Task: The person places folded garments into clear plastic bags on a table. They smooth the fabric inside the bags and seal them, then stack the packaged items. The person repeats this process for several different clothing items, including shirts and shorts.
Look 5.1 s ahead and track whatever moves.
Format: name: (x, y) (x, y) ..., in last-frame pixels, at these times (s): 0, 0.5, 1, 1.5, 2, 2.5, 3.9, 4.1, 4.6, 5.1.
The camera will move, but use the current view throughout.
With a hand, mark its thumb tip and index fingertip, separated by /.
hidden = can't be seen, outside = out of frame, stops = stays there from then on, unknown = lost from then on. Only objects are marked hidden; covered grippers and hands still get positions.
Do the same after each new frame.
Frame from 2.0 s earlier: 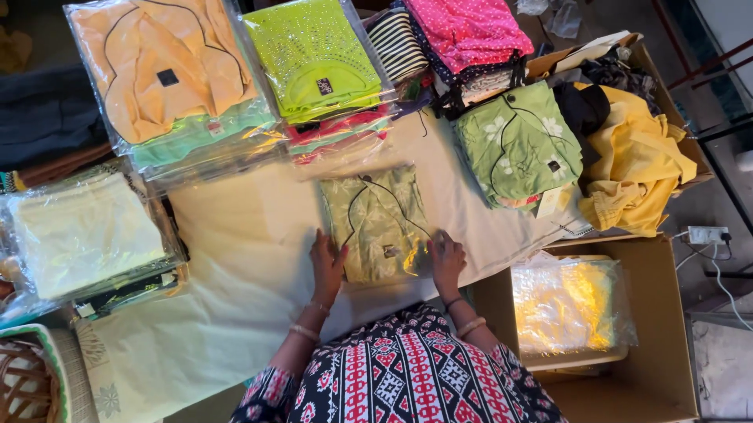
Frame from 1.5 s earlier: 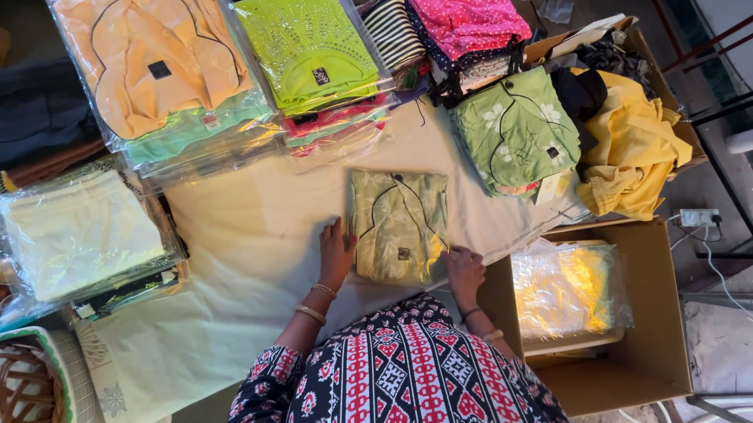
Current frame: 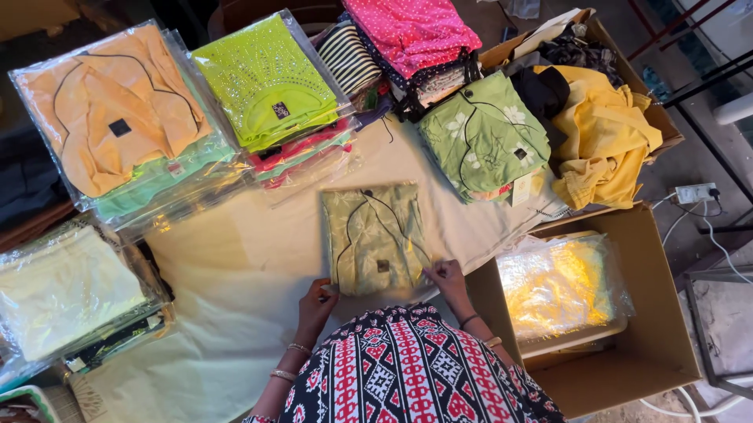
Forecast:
olive leaf-print shirt in clear bag: (374, 239) (375, 246) (375, 229) (107, 73) (115, 89) (114, 86) (107, 98) stops
left hand: (338, 297)/(330, 282) (339, 268)/(337, 272) (337, 256)/(327, 257) (64, 132)/(63, 132) (75, 143)/(42, 141) (136, 119)/(87, 96) (156, 109)/(122, 95) (174, 153)/(134, 133) (333, 261)/(316, 234) (388, 270)/(384, 237)
right hand: (427, 267)/(436, 271) (417, 268)/(423, 264) (424, 255)/(423, 253) (215, 105)/(220, 92) (193, 115)/(190, 79) (262, 175)/(256, 151) (375, 240)/(370, 223) (377, 238)/(372, 221) (380, 235)/(377, 221) (466, 293)/(468, 283)

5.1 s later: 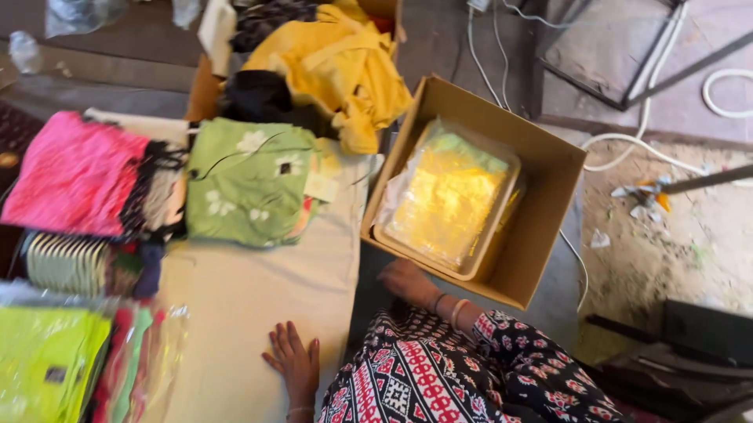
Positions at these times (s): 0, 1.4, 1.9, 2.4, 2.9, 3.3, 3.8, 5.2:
clear plastic bag: hidden (459, 184) (458, 179) (314, 283) (273, 343) (255, 344) (226, 359) (226, 359)
green shirt with white flowers: (251, 182) (251, 182) (251, 182) (251, 182) (251, 182) (251, 182) (251, 182) (268, 166)
left hand: (316, 339)/(287, 322) (331, 306)/(301, 292) (327, 307)/(296, 293) (275, 354)/(271, 326) (258, 387)/(234, 382) (303, 379)/(265, 377) (305, 379)/(294, 366) (253, 191)/(237, 182)
right hand: (387, 285)/(379, 277) (474, 215)/(478, 212) (476, 192)/(476, 184) (335, 272)/(331, 263) (306, 332)/(277, 302) (302, 302)/(300, 293) (311, 269)/(309, 259) (297, 171)/(289, 155)

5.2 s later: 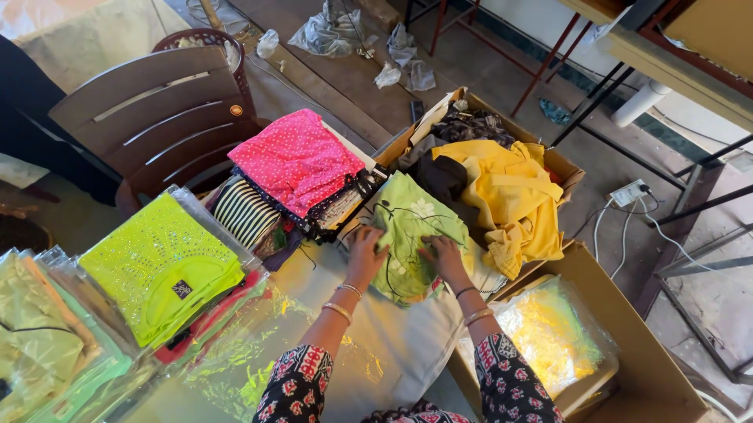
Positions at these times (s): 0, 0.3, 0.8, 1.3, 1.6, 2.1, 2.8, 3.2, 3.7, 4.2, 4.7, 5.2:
clear plastic bag: (277, 352) (277, 352) (277, 352) (277, 352) (277, 352) (277, 352) (264, 350) (264, 351) (267, 356) (269, 367) (281, 363) (285, 362)
green shirt with white flowers: (409, 235) (401, 241) (369, 300) (319, 350) (318, 349) (312, 340) (392, 357) (390, 383) (393, 375) (386, 366) (374, 373) (348, 419)
left hand: (384, 245)/(379, 231) (388, 261)/(378, 248) (343, 328)/(334, 309) (306, 395)/(275, 375) (308, 384)/(275, 364) (327, 375)/(309, 334) (316, 417)/(306, 398) outside/(308, 398) outside/(313, 406) outside/(311, 414) (308, 412)/(307, 408) (306, 400)/(305, 390)
right hand: (422, 251)/(425, 236) (429, 219)/(439, 205) (392, 261)/(399, 238) (344, 328)/(344, 298) (338, 314)/(352, 292) (327, 350)/(325, 313) (411, 367)/(413, 336) (413, 387)/(407, 357) (411, 382)/(409, 354) (405, 375)/(406, 349) (396, 389)/(396, 362) outside/(364, 410)

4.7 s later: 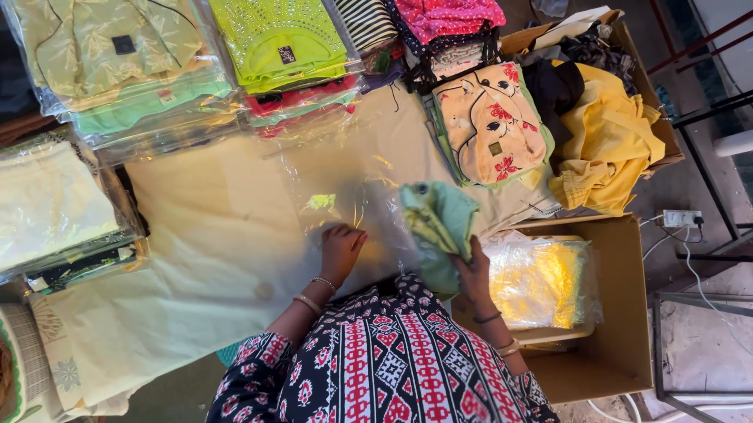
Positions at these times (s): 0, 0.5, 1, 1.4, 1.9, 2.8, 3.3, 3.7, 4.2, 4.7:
clear plastic bag: (344, 194) (357, 191) (363, 179) (357, 197) (366, 201) (355, 197) (360, 197) (358, 193) (357, 200) (354, 199)
green shirt with white flowers: (440, 233) (404, 255) (376, 209) (356, 203) (369, 207) (363, 206) (363, 202) (362, 198) (367, 205) (366, 203)
left hand: (366, 237)/(362, 235) (379, 222)/(379, 215) (408, 263)/(420, 245) (406, 272)/(417, 255) (395, 270)/(408, 249) (400, 273)/(414, 253) (401, 278)/(414, 259) (403, 279)/(419, 259) (317, 194)/(300, 172) (323, 199)/(308, 175)
right hand: (451, 255)/(461, 235) (420, 280)/(419, 256) (392, 245)/(394, 223) (379, 215)/(385, 187) (390, 217)/(385, 198) (325, 215)/(322, 183) (374, 204)/(387, 176) (374, 198)/(387, 169) (402, 252)/(428, 235) (401, 231)/(425, 222)

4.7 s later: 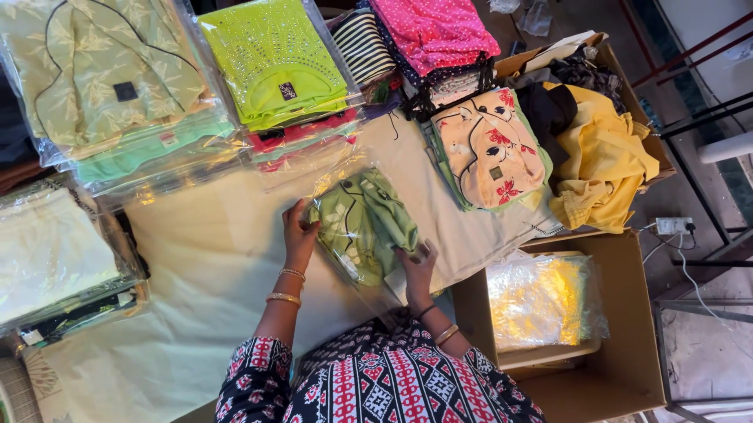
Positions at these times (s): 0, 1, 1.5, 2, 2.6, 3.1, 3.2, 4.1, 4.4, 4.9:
clear plastic bag: (351, 221) (338, 232) (316, 253) (304, 228) (300, 219) (312, 231) stops
green shirt with white flowers: (364, 226) (379, 265) (417, 282) (434, 242) (432, 233) (437, 234) (436, 233) (410, 231) (414, 228) (410, 218)
left hand: (319, 224)/(303, 200) (306, 228)/(283, 205) (265, 237)/(237, 214) (231, 249)/(205, 223) (295, 229)/(278, 204) (410, 206)/(401, 171) (410, 212)/(398, 181) (390, 252)/(363, 229) (409, 242)/(378, 215) (397, 251)/(389, 225)
right hand: (400, 251)/(423, 240) (414, 277)/(423, 250) (451, 262)/(445, 248) (453, 217)/(450, 196) (493, 258)/(517, 260) (463, 269)/(470, 265) (465, 268)/(477, 260) (432, 212)/(447, 188) (425, 221)/(428, 202) (420, 227)/(423, 201)

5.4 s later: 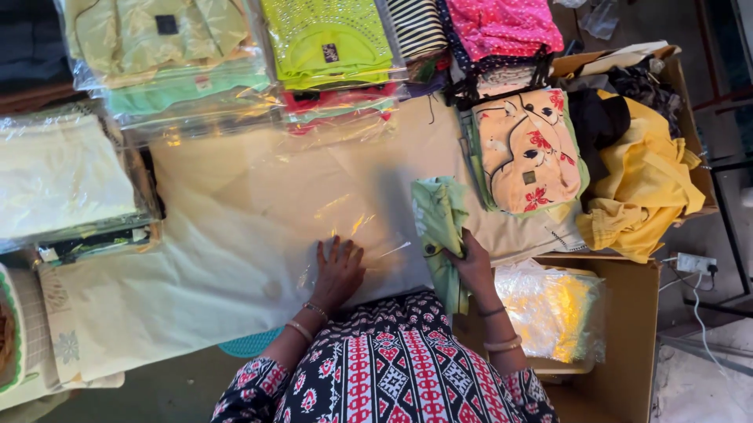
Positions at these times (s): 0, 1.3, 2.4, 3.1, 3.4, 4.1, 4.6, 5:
clear plastic bag: (341, 241) (321, 228) (300, 235) (308, 222) (306, 218) (309, 211) (314, 214) (316, 213)
green shirt with white flowers: (440, 239) (378, 251) (342, 212) (346, 202) (342, 202) (347, 198) (350, 200) (353, 200)
left hand: (362, 270)/(360, 248) (393, 263)/(398, 245) (373, 290)/(386, 268) (377, 287)/(395, 268) (377, 287)/(395, 269) (378, 289)/(391, 273) (380, 294)/(394, 276) (378, 297)/(392, 279)
right hand: (443, 251)/(455, 226) (397, 287)/(393, 264) (375, 215)/(367, 182) (384, 224)/(390, 204) (387, 223)/(388, 212) (372, 262)/(365, 240) (360, 196)/(363, 175) (355, 192)/(352, 174)

